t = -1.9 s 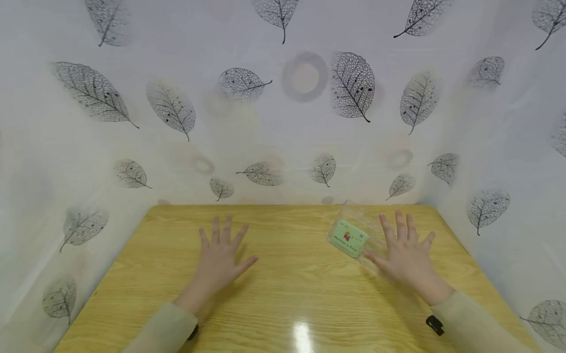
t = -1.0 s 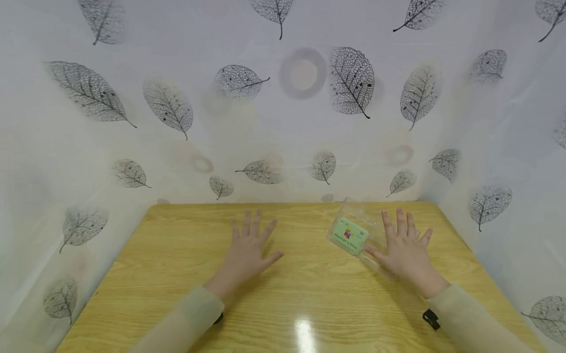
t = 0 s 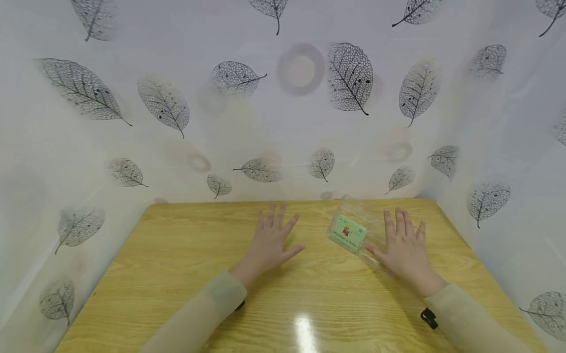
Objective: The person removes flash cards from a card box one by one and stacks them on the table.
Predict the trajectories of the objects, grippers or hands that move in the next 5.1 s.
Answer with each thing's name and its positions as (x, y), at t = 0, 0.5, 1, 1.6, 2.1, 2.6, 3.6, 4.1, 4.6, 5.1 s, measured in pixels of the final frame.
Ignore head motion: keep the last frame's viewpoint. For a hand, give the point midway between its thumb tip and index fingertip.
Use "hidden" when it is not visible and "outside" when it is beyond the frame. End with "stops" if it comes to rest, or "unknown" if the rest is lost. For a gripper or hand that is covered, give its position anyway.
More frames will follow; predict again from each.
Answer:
clear plastic card box: (355, 229) (347, 231) (339, 232) (329, 234) (322, 238) (314, 240) (303, 242) (299, 243) (294, 244) (290, 245)
green Mother's Day flash card: (348, 233) (341, 234) (334, 235) (322, 240) (315, 243) (308, 245) (298, 248) (292, 249) (288, 250) (284, 250)
left hand: (301, 230) (304, 229) (305, 227) (308, 225) (311, 222) (313, 222) (297, 226) (290, 227) (285, 229) (280, 230)

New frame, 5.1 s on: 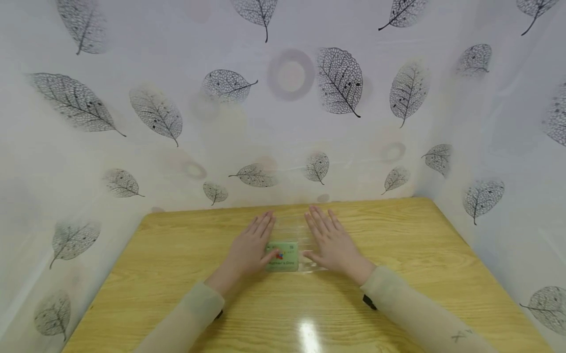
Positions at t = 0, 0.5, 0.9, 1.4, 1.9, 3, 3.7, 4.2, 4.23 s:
left hand: (277, 234) (274, 234) (275, 233) (274, 232) (263, 228) (249, 228) (255, 239) (260, 241) (261, 241)

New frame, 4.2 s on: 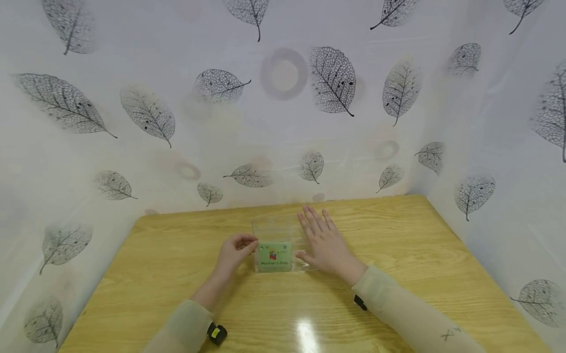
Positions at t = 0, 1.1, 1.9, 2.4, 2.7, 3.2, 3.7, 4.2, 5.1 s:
green Mother's Day flash card: (274, 255) (274, 255) (274, 256) (272, 254) (272, 253) (270, 249) (266, 245) (260, 244) (245, 244)
left hand: (256, 242) (258, 246) (258, 246) (256, 244) (255, 243) (252, 239) (250, 235) (243, 233) (228, 231)

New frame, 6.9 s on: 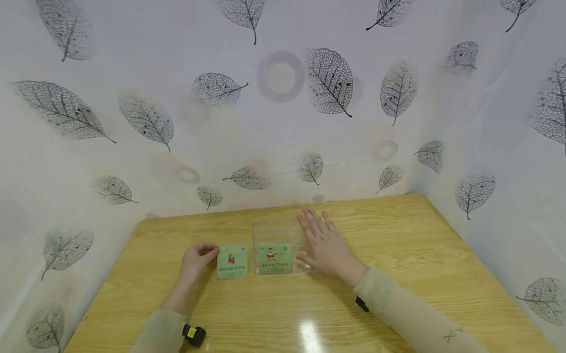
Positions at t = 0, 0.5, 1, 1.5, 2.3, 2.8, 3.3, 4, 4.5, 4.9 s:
left hand: (216, 251) (216, 253) (214, 256) (212, 256) (216, 251) (221, 250) (228, 249) (239, 249) (246, 251) (252, 251)

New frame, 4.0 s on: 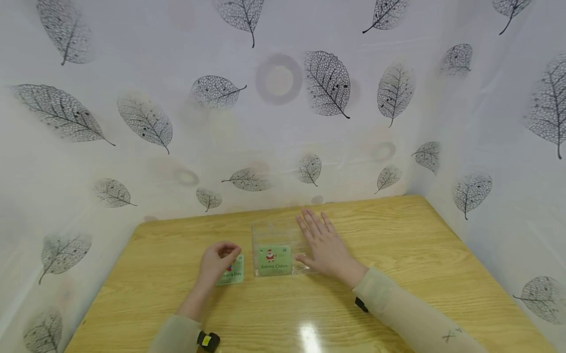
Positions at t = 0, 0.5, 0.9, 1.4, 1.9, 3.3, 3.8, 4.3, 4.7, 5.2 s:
left hand: (238, 251) (245, 252) (251, 253) (255, 253) stops

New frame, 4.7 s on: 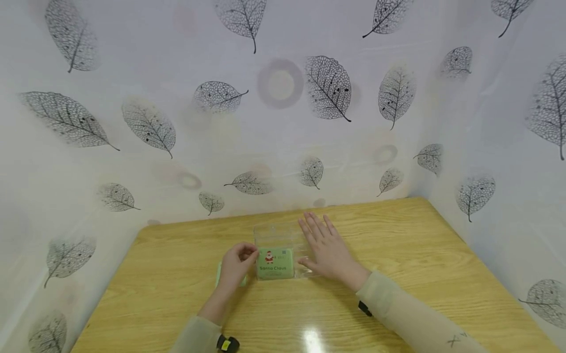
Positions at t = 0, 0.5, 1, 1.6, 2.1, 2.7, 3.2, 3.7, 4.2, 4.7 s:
green Santa Claus flash card: (273, 262) (274, 261) (274, 260) (272, 258) (271, 255) (268, 252) (262, 252) (257, 254) (254, 254) (249, 254)
left hand: (257, 253) (257, 252) (256, 251) (254, 249) (254, 247) (250, 243) (245, 243) (240, 244) (235, 245) (231, 245)

